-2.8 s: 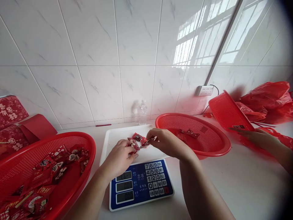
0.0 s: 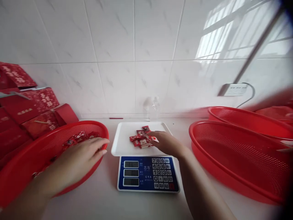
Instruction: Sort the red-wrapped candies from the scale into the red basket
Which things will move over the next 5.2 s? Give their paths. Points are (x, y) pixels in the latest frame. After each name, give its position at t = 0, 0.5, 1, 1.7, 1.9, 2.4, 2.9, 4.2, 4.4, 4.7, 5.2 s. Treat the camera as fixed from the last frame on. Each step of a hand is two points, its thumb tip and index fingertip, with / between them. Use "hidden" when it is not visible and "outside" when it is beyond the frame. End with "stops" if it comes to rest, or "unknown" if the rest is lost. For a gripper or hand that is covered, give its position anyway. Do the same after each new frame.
dark red floral candy packet: hidden hidden hidden (137, 135) (124, 129) (131, 131) (138, 129) (119, 122) (120, 122) (116, 120) (112, 119)
right hand: (150, 141)/(145, 136) (151, 143)/(145, 134) (151, 144)/(144, 134) (148, 130)/(144, 130) (150, 129)/(144, 128) (145, 131)/(140, 124) (144, 129)/(144, 124) (152, 139)/(146, 139) (151, 138)/(145, 138) (142, 144)/(136, 136) (148, 128)/(145, 125)

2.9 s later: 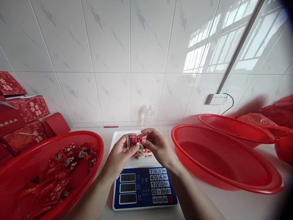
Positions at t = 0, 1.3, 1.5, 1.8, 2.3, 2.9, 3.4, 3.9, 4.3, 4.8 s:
dark red floral candy packet: (136, 139) (117, 132) (117, 132) (113, 131) (109, 130) (110, 131) (113, 132) stops
cream and red candy packet: (143, 155) (143, 155) (143, 155) (143, 155) (143, 155) (143, 155) (141, 156) (186, 140) (214, 175) (214, 175)
left hand: (139, 144)/(138, 136) (119, 132)/(117, 132) (119, 131)/(118, 131) (115, 130)/(113, 131) (110, 128)/(110, 128) (112, 128)/(112, 126) (115, 131)/(115, 129) (116, 131)/(116, 129) (117, 132)/(118, 130) (118, 132)/(119, 130)
right hand: (142, 140)/(141, 133) (149, 148)/(143, 148) (148, 147)/(142, 147) (139, 154)/(133, 145) (145, 136)/(142, 133) (148, 154)/(145, 151) (148, 157)/(146, 154) (192, 140)/(193, 140) (152, 148)/(149, 145) (155, 150)/(150, 148)

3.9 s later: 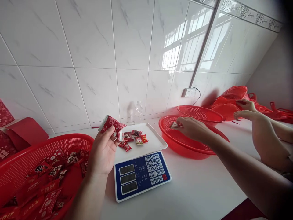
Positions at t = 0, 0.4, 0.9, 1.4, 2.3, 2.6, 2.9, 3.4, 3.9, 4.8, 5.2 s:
cream and red candy packet: (174, 125) (197, 145) stops
red and black candy packet: (136, 133) (136, 133) (136, 133) (136, 133) (136, 133) (134, 133) (144, 134) hidden hidden hidden hidden
small red candy packet: (127, 147) (127, 147) (127, 147) (127, 147) (127, 147) (127, 147) (127, 147) (127, 147) (127, 147) (122, 144) (160, 128)
left hand: (115, 126)/(114, 124) (116, 126)/(116, 124) (117, 126)/(117, 125) (119, 126)/(120, 126) (118, 126)/(118, 125) (116, 126)/(116, 125) stops
right hand: (176, 126)/(177, 126) (145, 139)/(142, 137) (148, 141)/(143, 140) (149, 137)/(147, 135) (156, 134)/(154, 131) (134, 135)/(132, 134) (146, 134)/(141, 135) (151, 135)/(147, 129) (133, 138)/(129, 138) (124, 148)/(125, 146) (163, 128)/(159, 129)

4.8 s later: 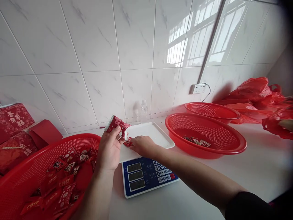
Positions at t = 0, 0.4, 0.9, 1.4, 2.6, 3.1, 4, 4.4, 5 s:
dark red floral candy packet: (118, 126) (118, 127) (119, 126) (124, 127) (139, 136) (144, 135) stops
small red candy packet: (128, 143) (166, 126) hidden hidden hidden hidden hidden hidden hidden
small red candy packet: (129, 141) (129, 141) (128, 139) (165, 120) hidden hidden hidden hidden hidden
pink candy packet: hidden hidden hidden hidden hidden hidden hidden (59, 163) (62, 129)
left hand: (121, 125)/(121, 126) (121, 126)/(121, 126) (122, 125)/(121, 125) (126, 126)/(127, 127) (128, 132)/(128, 128) (95, 162)/(93, 154) unknown
right hand: (130, 146)/(131, 145) (169, 126)/(165, 127) (130, 143)/(124, 140) (164, 122)/(162, 122) (140, 140)/(136, 138) (144, 140)/(139, 133) (146, 142)/(139, 134) (146, 143)/(139, 134) (141, 139)/(136, 126)

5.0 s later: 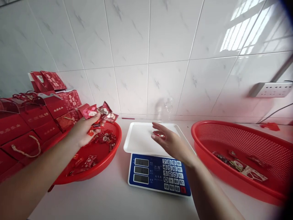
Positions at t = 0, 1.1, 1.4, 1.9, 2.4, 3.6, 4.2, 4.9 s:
pink candy packet: (89, 111) (132, 125) (138, 127) (143, 131) (129, 123) (140, 129) (137, 126) (148, 133)
maroon candy packet with white emblem: (107, 112) (155, 135) (158, 136) (152, 139) (158, 142) (155, 135) (155, 138) (160, 141)
small orange-red candy: (94, 131) (143, 131) (145, 133) (149, 136) (152, 140) stops
left hand: (104, 116)/(101, 117) (144, 124)/(143, 126) (145, 126)/(145, 127) (147, 131)/(148, 130) (139, 122)/(138, 120) (150, 131)/(149, 136) (145, 127)/(145, 130) (144, 136)/(145, 135)
right hand: (151, 136)/(151, 123) (147, 139)/(151, 139) (150, 139)/(152, 139) (158, 138)/(159, 139) (165, 137)/(161, 137) (151, 139)/(151, 134) (161, 139)/(154, 139) (163, 131)/(162, 123)

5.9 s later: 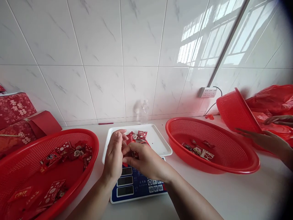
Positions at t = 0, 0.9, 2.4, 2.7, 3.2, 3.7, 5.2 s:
maroon candy packet with white emblem: hidden hidden hidden hidden (144, 149) (138, 149) (138, 149)
plain red candy packet: (127, 153) hidden (128, 140) (123, 140) (123, 138) (129, 147) (99, 147)
left hand: (119, 133)/(126, 132) (143, 146)/(140, 136) (138, 153)/(141, 156) (138, 153)/(140, 156) (135, 150)/(136, 148) (132, 142)/(133, 138) (69, 133)/(85, 127)
right hand: (122, 161)/(120, 161) (140, 129)/(137, 124) (138, 148)/(132, 145) (144, 143)/(136, 145) (145, 140)/(140, 139) (148, 139)/(141, 138) (177, 147)/(173, 142)

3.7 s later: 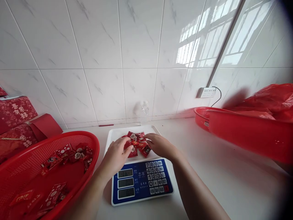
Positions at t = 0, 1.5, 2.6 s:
small orange-red candy: (139, 144) (139, 144) (153, 135)
plain red candy packet: (130, 149) (100, 149) (100, 149)
left hand: (132, 144)/(133, 140) (71, 136)/(86, 129) (80, 138)/(93, 131)
right hand: (148, 141)/(142, 140) (178, 148)/(173, 143) (158, 137)/(160, 141)

